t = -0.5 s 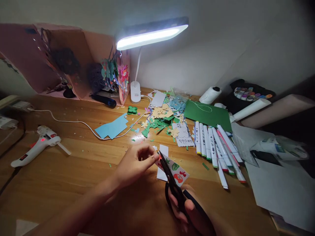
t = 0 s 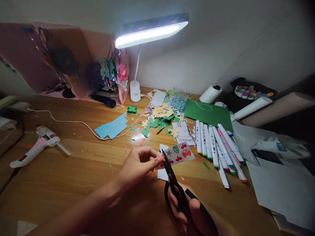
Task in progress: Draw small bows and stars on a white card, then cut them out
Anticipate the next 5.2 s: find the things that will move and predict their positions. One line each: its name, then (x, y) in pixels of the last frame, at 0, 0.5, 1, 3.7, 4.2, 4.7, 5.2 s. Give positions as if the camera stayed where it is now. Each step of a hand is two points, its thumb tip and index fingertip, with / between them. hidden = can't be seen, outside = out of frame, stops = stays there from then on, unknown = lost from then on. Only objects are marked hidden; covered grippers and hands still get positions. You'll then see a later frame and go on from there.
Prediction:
black scissors: (176, 187) (176, 188) (176, 188) hidden (179, 180) (179, 183) (178, 185)
white card with drawn bows and stars: (175, 155) (172, 157) (171, 156) (162, 167) (157, 164) (158, 167) (159, 170)
left hand: (170, 157)/(162, 164) (164, 159)/(158, 166) (163, 158)/(158, 165) (160, 154)/(157, 162) (156, 148)/(152, 157) (161, 157)/(157, 167) (161, 161)/(157, 168)

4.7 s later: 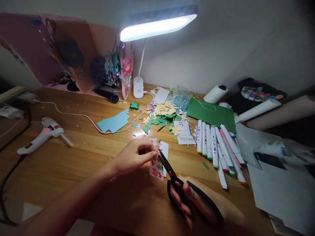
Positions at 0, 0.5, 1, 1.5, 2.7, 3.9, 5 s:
white card with drawn bows and stars: (157, 163) (158, 166) (156, 160) (155, 160) (157, 159) (160, 161) (170, 164)
left hand: (160, 153)/(155, 163) (160, 157)/(155, 164) (162, 153)/(157, 158) (162, 154)/(157, 159) (163, 153)/(157, 158) (164, 153)/(159, 159) (166, 157)/(161, 163)
right hand: (183, 182)/(177, 206) (181, 186)/(180, 204) (181, 182)/(177, 201) (180, 186)/(175, 200) (181, 191)/(169, 203) (177, 189)/(171, 200) (182, 193)/(171, 206)

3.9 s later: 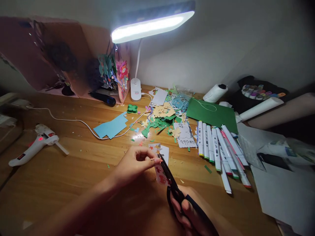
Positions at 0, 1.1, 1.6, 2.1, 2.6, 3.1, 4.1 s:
black scissors: (175, 189) (175, 194) (176, 196) (175, 196) (174, 196) (174, 197) (179, 183)
white card with drawn bows and stars: (160, 167) (171, 170) (172, 174) (176, 175) (174, 178) (174, 178) (158, 163)
left hand: (164, 160)/(159, 166) (167, 165)/(162, 171) (167, 167)/(159, 173) (167, 167)/(162, 173) (167, 170)/(158, 174) (168, 169)/(158, 174) (141, 145)/(137, 147)
right hand: (180, 199)/(173, 209) (185, 206)/(173, 218) (190, 215)/(185, 224) unknown

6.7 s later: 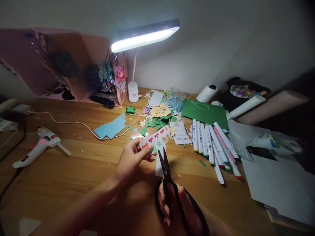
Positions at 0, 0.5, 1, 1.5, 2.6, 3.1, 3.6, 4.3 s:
black scissors: hidden (171, 177) (172, 176) (172, 177) (170, 181) (174, 189) (172, 186) (172, 187)
white card with drawn bows and stars: (156, 141) (161, 148) (160, 150) (161, 149) (158, 158) (163, 161) (157, 162) (157, 161)
left hand: (157, 146)/(150, 148) (166, 156)/(154, 157) (167, 157)/(155, 159) (166, 157)/(155, 159) (161, 152)/(155, 159) (164, 159)/(157, 175) (159, 155)/(158, 161) (160, 155)/(160, 160)

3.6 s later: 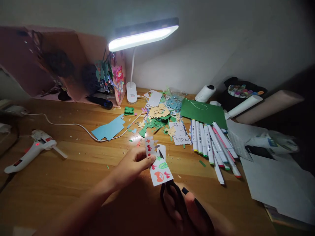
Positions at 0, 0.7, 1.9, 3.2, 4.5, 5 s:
black scissors: (172, 189) (173, 189) (173, 188) (169, 190) (171, 183) (173, 180)
white card with drawn bows and stars: (157, 164) (157, 163) (162, 162) (151, 164) (161, 150) (159, 150)
left hand: (159, 157)/(158, 163) (160, 157)/(160, 162) (164, 157)/(158, 167) (155, 156)/(147, 165) (160, 155)/(154, 157) (166, 161)/(160, 165)
right hand: (179, 193)/(165, 198) (181, 195)/(168, 208) (179, 197)/(166, 202) (184, 207)/(168, 211) (182, 191)/(168, 202) (188, 191)/(169, 200)

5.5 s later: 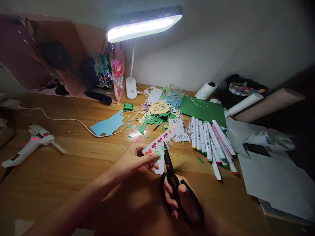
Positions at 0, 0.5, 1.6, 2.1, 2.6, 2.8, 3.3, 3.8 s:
black scissors: (172, 176) (169, 180) (164, 191) (164, 191) (170, 181) (171, 179) (171, 181) (167, 183)
white card with drawn bows and stars: (157, 147) (160, 146) (151, 159) (151, 159) (159, 145) (160, 144) (160, 145) (154, 146)
left hand: (164, 156)/(157, 161) (150, 141)/(149, 150) (148, 148)/(144, 157) (148, 147)/(142, 156) (153, 146)/(149, 152) (155, 146)/(152, 152) (155, 146)/(152, 152) (149, 141)/(149, 146)
right hand: (183, 186)/(167, 193) (179, 191)/(167, 201) (174, 204)/(170, 213) (175, 208)/(172, 215) (188, 192)/(169, 203) (188, 192)/(170, 202) (183, 196)/(170, 202) (189, 199)/(166, 206)

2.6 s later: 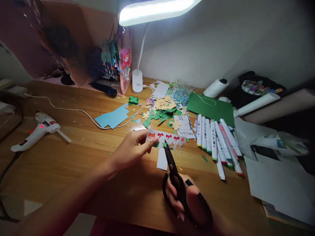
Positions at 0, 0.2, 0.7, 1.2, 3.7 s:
white card with drawn bows and stars: (165, 140) (166, 139) (167, 139) (160, 140) (169, 146)
left hand: (160, 140)/(154, 147) (161, 140)/(158, 146) (162, 140)/(157, 146) (156, 135)/(154, 141) (166, 144)/(160, 149)
right hand: (194, 188)/(172, 197) (194, 188)/(173, 196) (189, 191)/(173, 196) (195, 196)/(169, 199) unknown

